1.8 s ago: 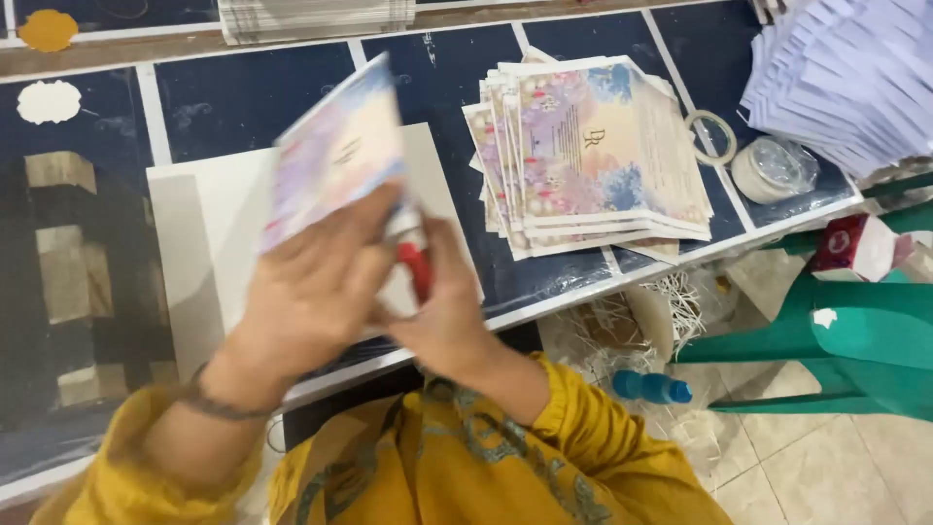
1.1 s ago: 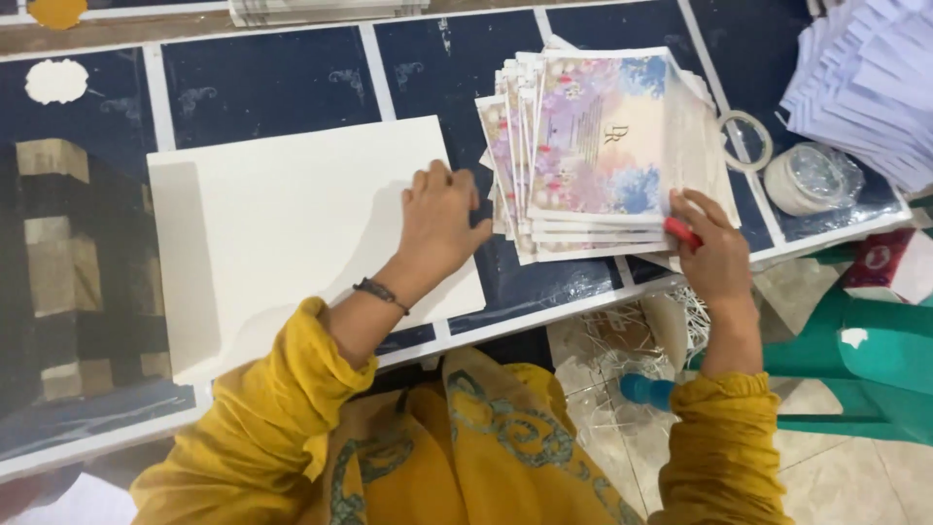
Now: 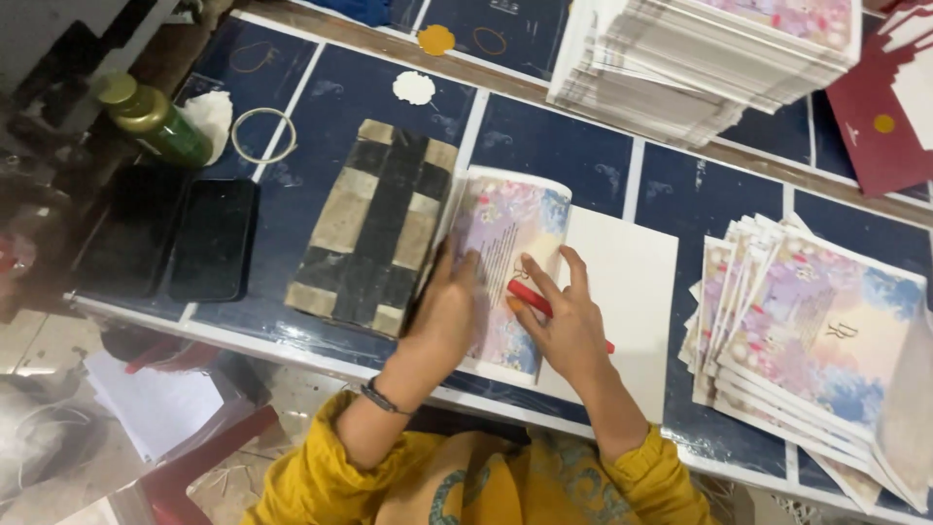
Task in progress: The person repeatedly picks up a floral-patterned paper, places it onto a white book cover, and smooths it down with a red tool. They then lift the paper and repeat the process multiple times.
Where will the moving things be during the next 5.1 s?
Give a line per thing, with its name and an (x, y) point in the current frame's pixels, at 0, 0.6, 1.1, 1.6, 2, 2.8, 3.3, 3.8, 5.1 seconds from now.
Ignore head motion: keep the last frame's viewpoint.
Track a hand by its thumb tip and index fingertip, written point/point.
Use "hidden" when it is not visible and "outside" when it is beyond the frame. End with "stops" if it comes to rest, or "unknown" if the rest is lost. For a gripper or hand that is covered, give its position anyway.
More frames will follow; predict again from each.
red creasing tool: (551, 311) (553, 302) (592, 365) (608, 341) (642, 418) outside outside (685, 431) (740, 439)
floral paper sheet with white back: (503, 274) (489, 269) (494, 269) (491, 277) (499, 281) outside (832, 332) stops
left hand: (468, 295)/(480, 260) (529, 297)/(519, 251) (522, 299)/(534, 260) (518, 299)/(525, 259) (502, 392)/(535, 340) (894, 432)/outside (668, 362)/(660, 332) (645, 258)/(658, 223) (669, 369)/(670, 350)
right hand: (510, 303)/(525, 260) (536, 312)/(538, 261) (563, 360)/(539, 333) (529, 292)/(558, 315) (602, 422)/(618, 377) outside (887, 463)/outside (632, 445)/(675, 394) (716, 405)/(708, 382)

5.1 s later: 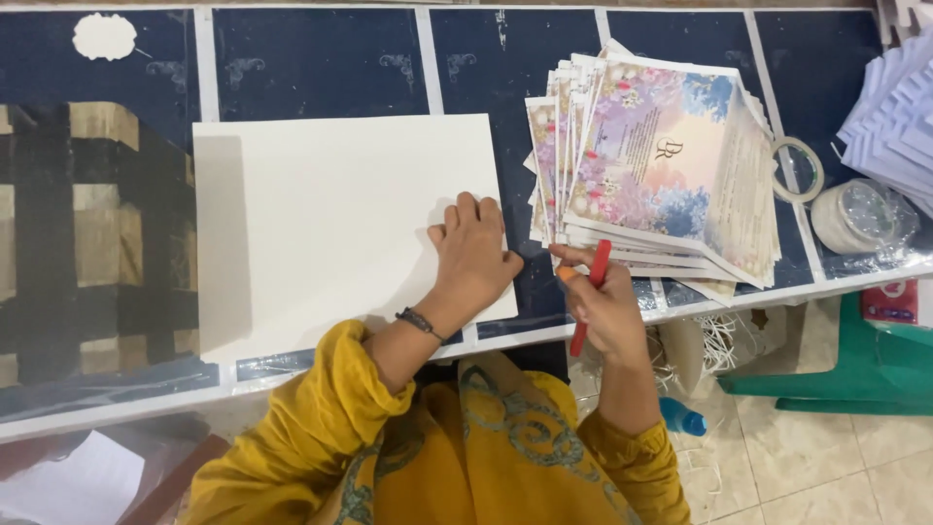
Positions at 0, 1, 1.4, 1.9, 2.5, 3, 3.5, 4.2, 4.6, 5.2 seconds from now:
red creasing tool: (590, 295) (606, 303) (533, 252) (355, 249) (359, 246) (419, 320) (396, 148) (418, 311) (619, 296) (738, 241)
floral paper sheet with white back: (350, 230) (346, 236) (308, 236) (274, 235) (269, 238) (284, 238) (287, 237) (278, 221) (512, 120) (687, 130)
left hand: (505, 256)/(499, 236) (500, 255)/(505, 222) (384, 271)/(400, 232) (260, 292)/(245, 240) (296, 249)/(268, 193) (325, 249)/(317, 190) (318, 250)/(317, 198) (336, 331)/(327, 297) (597, 281)/(581, 271) (508, 230)/(491, 205)
right hand: (561, 272)/(552, 251) (586, 285)/(576, 260) (499, 273)/(498, 240) (275, 262)/(292, 203) (317, 263)/(297, 212) (354, 306)/(410, 323) (365, 138)/(336, 117) (377, 353)/(391, 279) (607, 239)/(613, 221) (714, 246)/(716, 193)

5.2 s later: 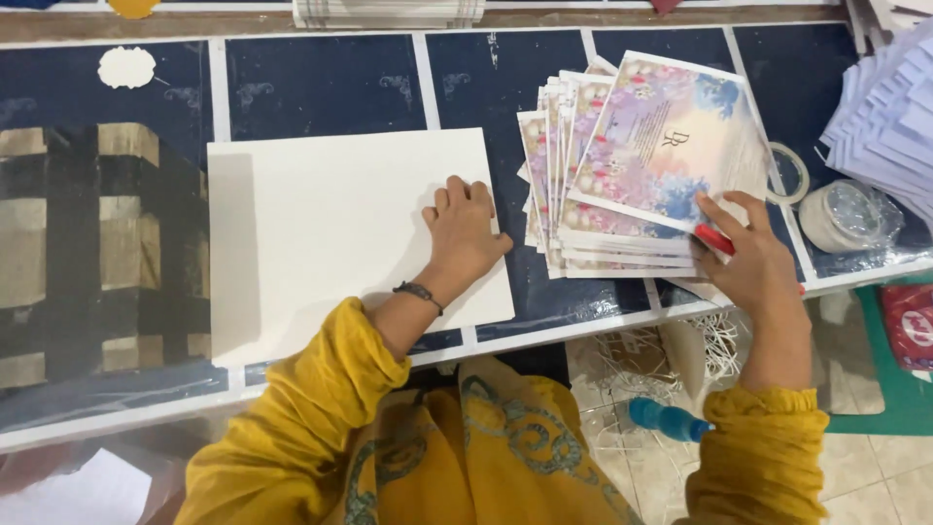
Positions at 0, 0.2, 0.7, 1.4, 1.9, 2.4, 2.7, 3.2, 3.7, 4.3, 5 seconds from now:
red creasing tool: (723, 245) (709, 259) (403, 257) (353, 267) (407, 322) (401, 195) (451, 372) (436, 302) (773, 260) (697, 274) (371, 261)
floral paper sheet with white back: (357, 241) (357, 241) (266, 240) (220, 250) (248, 243) (274, 246) (279, 251) (368, 184) (709, 106) (645, 152) (645, 152)
floral paper sheet with white back: hidden hidden hidden hidden hidden hidden hidden (349, 246) (349, 246) (349, 246) (269, 238)
left hand: (503, 240)/(486, 216) (501, 237)/(484, 211) (298, 254)/(301, 208) (277, 265)/(276, 218) (328, 260)/(322, 212) (323, 263)/(319, 218) (362, 360)/(356, 264) (420, 284)/(405, 282) (648, 240)/(697, 240) (500, 238)/(484, 213) (267, 282)/(260, 233)
right hand: (701, 251)/(700, 201) (678, 256)/(691, 211) (380, 268)/(370, 216) (299, 276)/(293, 230) (397, 320)/(343, 305) (356, 182)/(348, 179) (407, 348)/(418, 314) (386, 322)/(450, 224) (761, 211)/(746, 186) (655, 262)/(666, 218) (299, 271)/(306, 210)

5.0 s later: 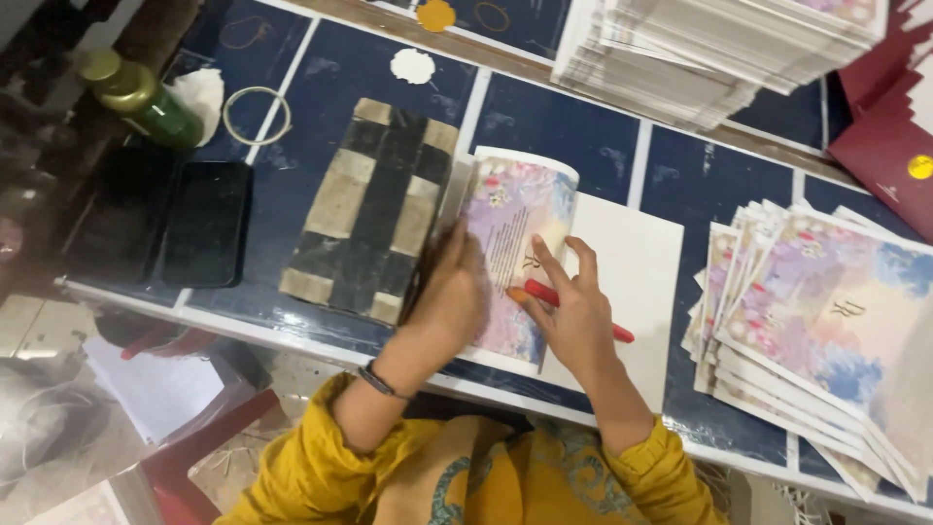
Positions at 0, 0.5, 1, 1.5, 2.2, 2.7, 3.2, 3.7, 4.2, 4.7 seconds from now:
red creasing tool: (577, 311) (560, 305) (610, 307) (595, 366) (593, 400) (644, 379) outside (890, 429) (835, 419) (547, 282)
floral paper sheet with white back: (507, 257) (489, 259) (492, 258) (492, 259) (493, 263) (521, 255) outside (846, 325) (842, 319) (842, 319)
floral paper sheet with white back: hidden hidden hidden hidden hidden hidden (601, 294) (601, 294) (574, 290) (504, 259)
left hand: (466, 285)/(482, 243) (497, 270)/(518, 230) (548, 289)/(547, 243) (531, 284)/(541, 246) (530, 302)/(541, 256) (532, 358)/(542, 327) outside (692, 337)/(684, 301) (668, 323)/(682, 293) (469, 279)/(479, 238)
right hand: (511, 292)/(535, 242) (503, 294)/(515, 247) (601, 323)/(609, 279) (566, 358)/(541, 329) (566, 388)/(538, 361) (597, 401)/(621, 372) outside (870, 454)/(901, 394) (787, 416)/(812, 383) (515, 303)/(548, 244)

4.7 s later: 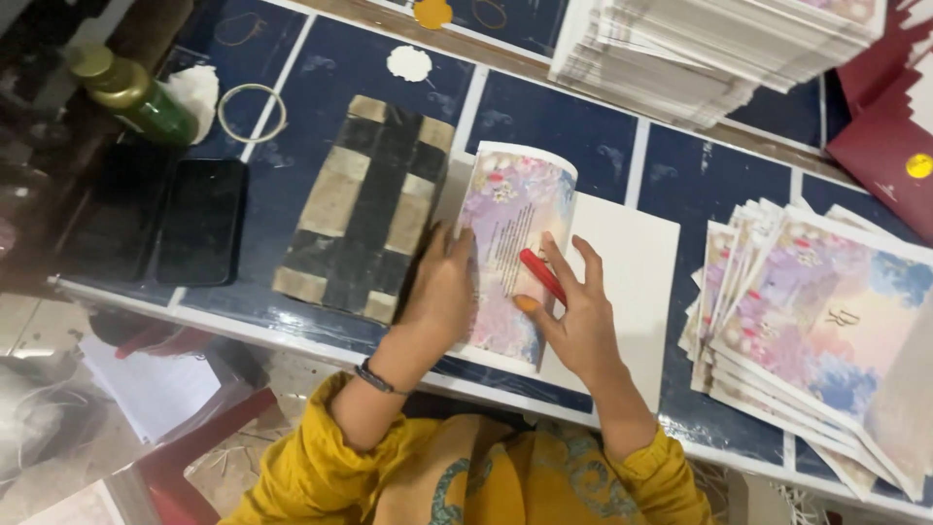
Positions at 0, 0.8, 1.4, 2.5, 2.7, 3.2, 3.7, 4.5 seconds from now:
red creasing tool: (547, 279) (532, 276) (593, 326) (609, 362) (645, 351) outside (900, 433) (651, 386)
floral paper sheet with white back: (503, 255) (488, 261) (491, 260) (507, 257) (596, 232) outside (834, 302) (834, 302)
left hand: (468, 275)/(478, 235) (517, 270)/(519, 220) (526, 281)/(538, 243) (533, 365)/(536, 336) (637, 366)/(622, 337) (924, 437)/outside (669, 329)/(669, 295) (616, 220)/(626, 200)
right hand: (514, 300)/(547, 240) (527, 308)/(532, 247) (577, 319)/(551, 289) (563, 390)/(594, 342) (567, 363)/(636, 325) outside (828, 435)/(859, 411) (630, 408)/(651, 391)

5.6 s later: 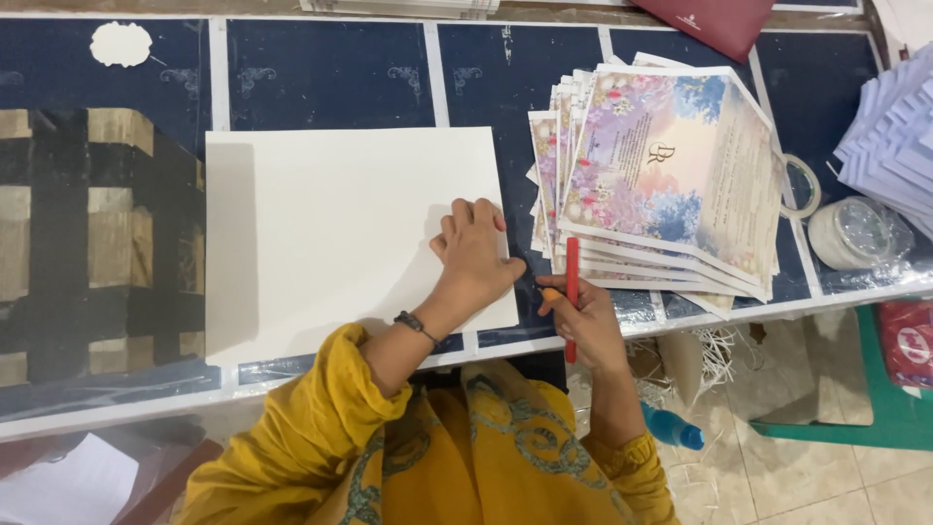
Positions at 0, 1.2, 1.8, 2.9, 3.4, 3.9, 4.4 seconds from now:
red creasing tool: (571, 299) (310, 247) (342, 233) (411, 278) (423, 326) (766, 257) (722, 238)
floral paper sheet with white back: (357, 241) (314, 232) (303, 242) (311, 239) (291, 242) (677, 85) (674, 146)
left hand: (508, 270)/(502, 235) (287, 293)/(267, 231) (323, 248)/(303, 200) (327, 257)/(326, 207) (340, 347)/(340, 293) (706, 278)/(742, 281) (532, 230)/(524, 211)
right hand: (549, 295)/(540, 280) (287, 282)/(295, 220) (357, 268)/(327, 214) (403, 284)/(358, 255) (399, 360)/(405, 293) (729, 234)/(756, 221) (720, 267)/(717, 212)

